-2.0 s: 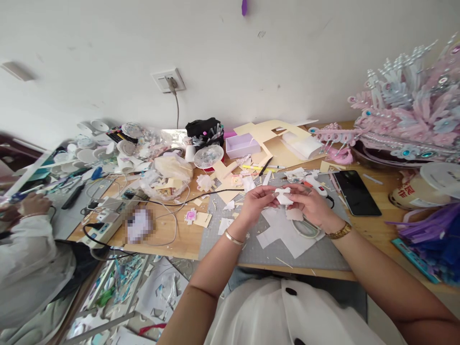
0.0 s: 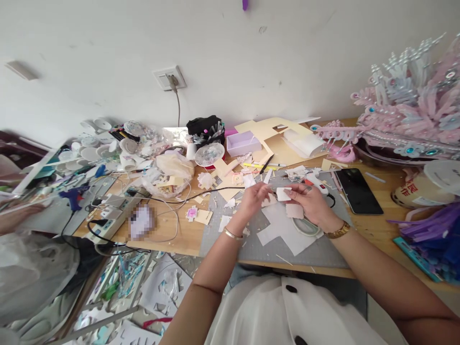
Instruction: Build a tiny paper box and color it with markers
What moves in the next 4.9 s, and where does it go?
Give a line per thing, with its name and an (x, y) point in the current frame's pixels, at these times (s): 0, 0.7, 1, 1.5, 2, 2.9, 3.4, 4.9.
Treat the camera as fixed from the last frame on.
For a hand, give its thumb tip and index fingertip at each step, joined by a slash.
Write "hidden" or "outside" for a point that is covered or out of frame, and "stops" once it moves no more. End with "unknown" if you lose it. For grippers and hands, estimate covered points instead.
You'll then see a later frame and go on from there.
small folded white paper box: (283, 194) (275, 191) (275, 190) (273, 186) (272, 187) (272, 187) stops
small square of pale paper: (295, 210) (295, 210) hidden hidden hidden (293, 208) (275, 191) (275, 188)
left hand: (272, 187)/(269, 197) (274, 192)/(263, 189) (280, 196)/(278, 189) (277, 194)/(274, 188) (276, 191)/(273, 186) (272, 191)/(262, 186) (275, 194)/(271, 183) (273, 196)/(268, 187)
right hand: (284, 191)/(283, 191) (283, 198)/(275, 199) (283, 197)/(274, 197) (281, 201)/(270, 195) (288, 203)/(287, 187) (298, 211)/(297, 202) (281, 190)/(287, 191) (285, 192)/(290, 188)

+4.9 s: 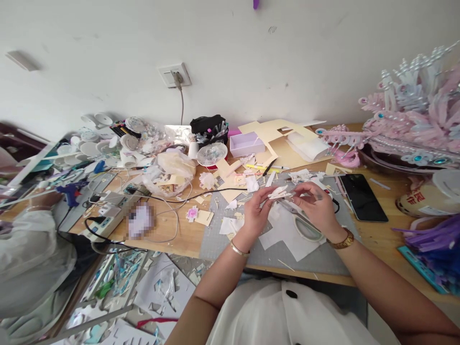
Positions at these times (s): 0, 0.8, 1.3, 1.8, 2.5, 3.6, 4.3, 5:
small folded white paper box: (277, 194) (280, 195) (278, 194) (268, 185) (268, 186) (282, 193) (284, 198) (280, 196)
small square of pale paper: (281, 192) (287, 199) (285, 198) (289, 195) (285, 203) stops
left hand: (277, 200)/(272, 190) (282, 200)/(282, 191) (283, 200)/(282, 190) (268, 189)/(259, 181) (265, 189)/(255, 185) (282, 200)/(273, 196) (284, 203)/(277, 197) (281, 198)/(278, 197)
right hand: (290, 196)/(294, 192) (288, 194)/(291, 194) (288, 193)/(290, 192) (294, 190)/(297, 188) (285, 195)/(287, 191) (287, 197)/(287, 190) (289, 196)/(289, 197) (286, 198)/(287, 201)

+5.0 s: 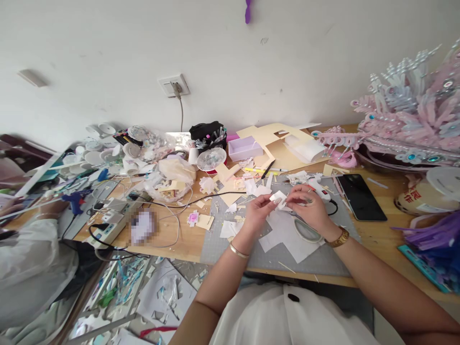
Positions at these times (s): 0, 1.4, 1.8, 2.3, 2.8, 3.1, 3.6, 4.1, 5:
small folded white paper box: (278, 198) (263, 187) (268, 194) (273, 196) (272, 192) (275, 193) (275, 192) (273, 193) (270, 192)
white hot glue gun: (317, 187) (324, 172) (312, 179) (308, 183) stops
left hand: (279, 200)/(276, 199) (268, 188)/(264, 186) (272, 194)/(269, 194) (276, 197)/(275, 197) (271, 192)/(271, 192) (272, 194)/(272, 194) (273, 194)/(273, 193) (271, 193)/(272, 190) (272, 192)/(270, 191)
right hand: (284, 200)/(285, 203) (313, 183)/(322, 185) (299, 193)/(315, 188) (298, 195)/(313, 189) (300, 195)/(315, 192) (299, 195)/(314, 189) (304, 195)/(314, 188) (306, 194)/(313, 188) (307, 193)/(316, 190)

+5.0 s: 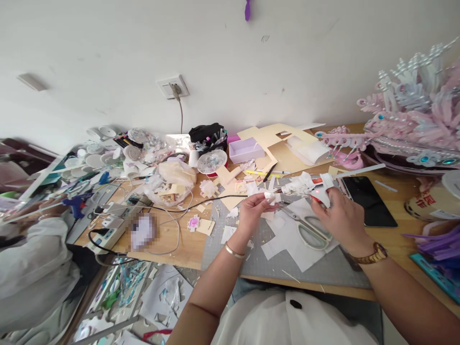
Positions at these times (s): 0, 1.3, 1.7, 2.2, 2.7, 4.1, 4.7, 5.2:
small folded white paper box: (272, 197) (268, 192) stops
left hand: (274, 198)/(272, 196) (270, 197)/(269, 198) (271, 197)/(269, 198) (270, 196)/(269, 196) (270, 195)/(268, 196) (265, 193)/(264, 197) stops
right hand: (312, 198)/(321, 194) (302, 201)/(321, 196) (305, 199)/(319, 196) (307, 199)/(319, 197) (311, 200)/(318, 196) (305, 200)/(318, 197) (308, 200)/(316, 196) (310, 199)/(316, 197)

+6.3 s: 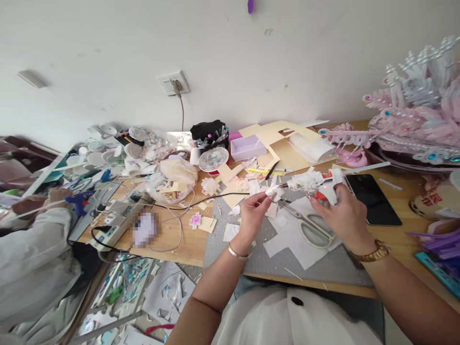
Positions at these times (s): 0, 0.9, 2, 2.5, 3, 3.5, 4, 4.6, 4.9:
small folded white paper box: (274, 193) (273, 192) (268, 190) stops
white hot glue gun: (320, 181) (320, 181) (316, 182) (322, 180) (316, 182) (313, 185) (305, 188) stops
left hand: (275, 196)/(273, 196) (274, 194)/(272, 195) (268, 192)/(267, 193) (264, 191)/(264, 192) (267, 190)/(266, 194) (269, 189)/(261, 190) stops
right hand: (310, 195)/(326, 192) (313, 195)/(326, 193) (316, 195)/(324, 192) (315, 195)/(328, 195) (304, 199)/(324, 197) (303, 198)/(322, 199) (303, 200)/(317, 203) stops

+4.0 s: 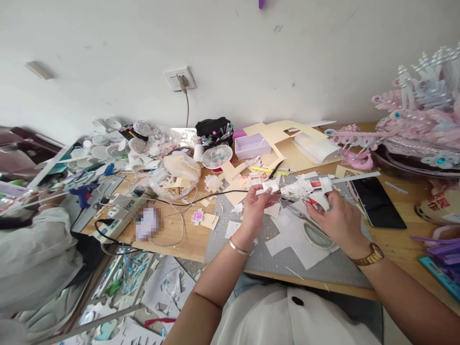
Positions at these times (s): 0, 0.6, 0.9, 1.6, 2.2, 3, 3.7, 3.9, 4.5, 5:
small folded white paper box: (271, 188) (270, 188) (269, 188) (266, 187) (261, 184) (280, 203) (297, 190) (297, 189) stops
white hot glue gun: (310, 188) (309, 188) (312, 186) (324, 182) (326, 186) (332, 192) stops
left hand: (273, 187)/(263, 188) (273, 187)/(263, 188) (272, 187)/(262, 189) (269, 187)/(260, 188) (261, 187)/(254, 189) (280, 205)/(272, 205) (256, 201)/(257, 197) (261, 200)/(264, 190) (257, 198)/(262, 185) (264, 190)/(270, 189)
right hand: (307, 200)/(321, 204) (309, 201)/(319, 203) (311, 200)/(321, 203) (317, 196)/(331, 193) (317, 193)/(330, 187) (289, 209)/(289, 205) (304, 195)/(306, 194) (304, 194)/(306, 193) stops

